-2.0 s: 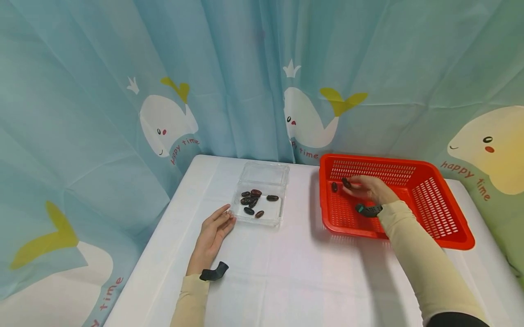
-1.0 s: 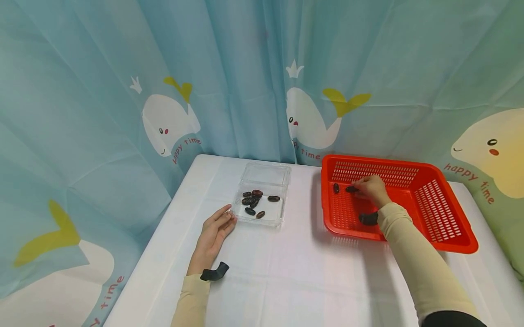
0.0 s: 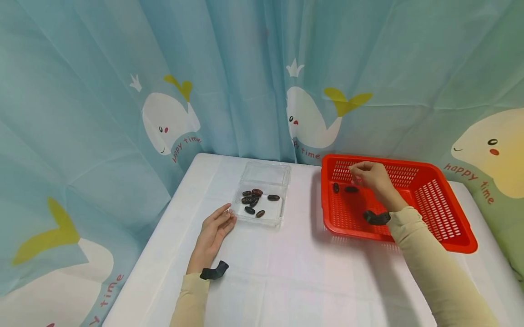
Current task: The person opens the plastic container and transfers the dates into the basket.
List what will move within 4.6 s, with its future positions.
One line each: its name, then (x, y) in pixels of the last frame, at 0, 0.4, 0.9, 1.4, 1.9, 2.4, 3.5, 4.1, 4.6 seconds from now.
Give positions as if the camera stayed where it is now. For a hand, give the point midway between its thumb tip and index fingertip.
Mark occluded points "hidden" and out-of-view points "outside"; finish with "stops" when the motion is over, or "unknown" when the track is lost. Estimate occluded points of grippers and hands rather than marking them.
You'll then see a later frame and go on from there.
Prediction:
right hand: (349, 169) (332, 165) (308, 170) (281, 184) (263, 196) (256, 201) stops

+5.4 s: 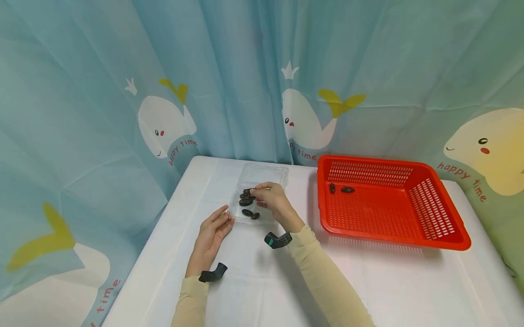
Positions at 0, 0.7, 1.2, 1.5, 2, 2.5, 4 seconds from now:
dark date: (247, 191) (268, 177) (297, 171) (313, 170) (331, 179) (335, 187) (339, 198)
right hand: (252, 191) (272, 178) (301, 172) (317, 170) (334, 178) (338, 187) (342, 200)

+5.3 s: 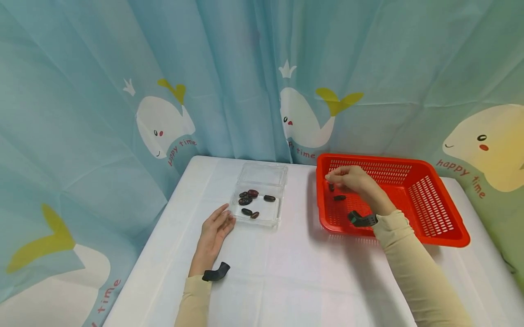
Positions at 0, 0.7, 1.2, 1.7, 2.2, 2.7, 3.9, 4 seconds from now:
dark date: (246, 212) (246, 212) (246, 212) (246, 212) (246, 212) (246, 211) (244, 201) (243, 200)
right hand: (326, 179) (295, 184) (271, 190) (256, 198) (252, 203) (248, 210) (246, 206) (246, 204)

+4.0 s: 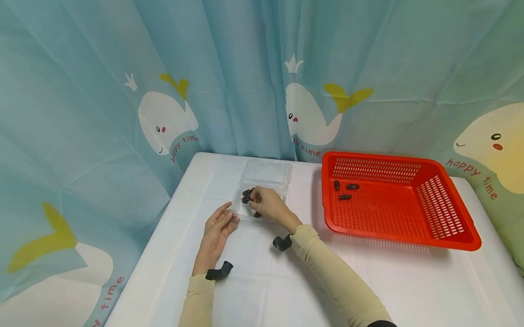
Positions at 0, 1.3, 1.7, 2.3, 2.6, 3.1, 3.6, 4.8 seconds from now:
dark date: (246, 199) (278, 177) (302, 172) (336, 173) (351, 175) (361, 186) (361, 192) (364, 194)
right hand: (250, 203) (281, 178) (306, 173) (340, 174) (354, 178) (362, 188) (364, 194) (370, 194)

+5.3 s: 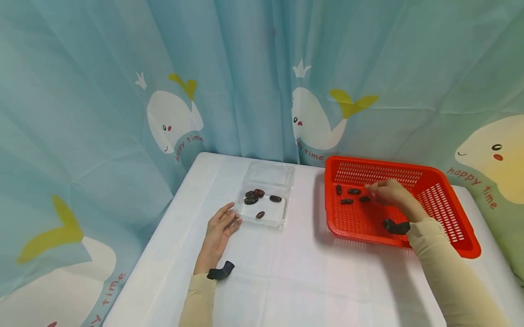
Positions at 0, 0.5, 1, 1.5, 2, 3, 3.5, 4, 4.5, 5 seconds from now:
reddish-brown date: (260, 214) (260, 214) (260, 214) (260, 214) (260, 214) (260, 214) (261, 214) (261, 213) (264, 210) (271, 200)
right hand: (368, 193) (349, 182) (321, 186) (294, 194) (272, 202) (259, 212) (257, 217) (258, 219) (262, 215) (269, 205)

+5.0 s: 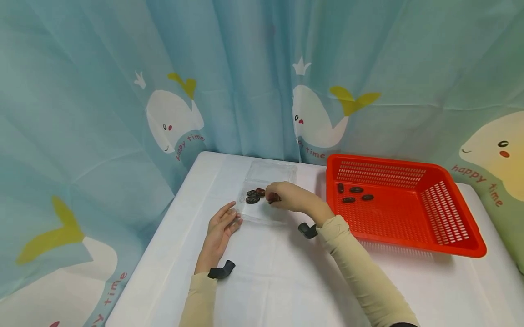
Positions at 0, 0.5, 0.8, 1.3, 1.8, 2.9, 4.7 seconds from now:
reddish-brown date: (272, 199) (291, 185) (303, 180) (327, 176) (350, 176) (374, 183) (375, 192)
right hand: (270, 204) (289, 189) (303, 182) (327, 176) (351, 176) (376, 181) (376, 182)

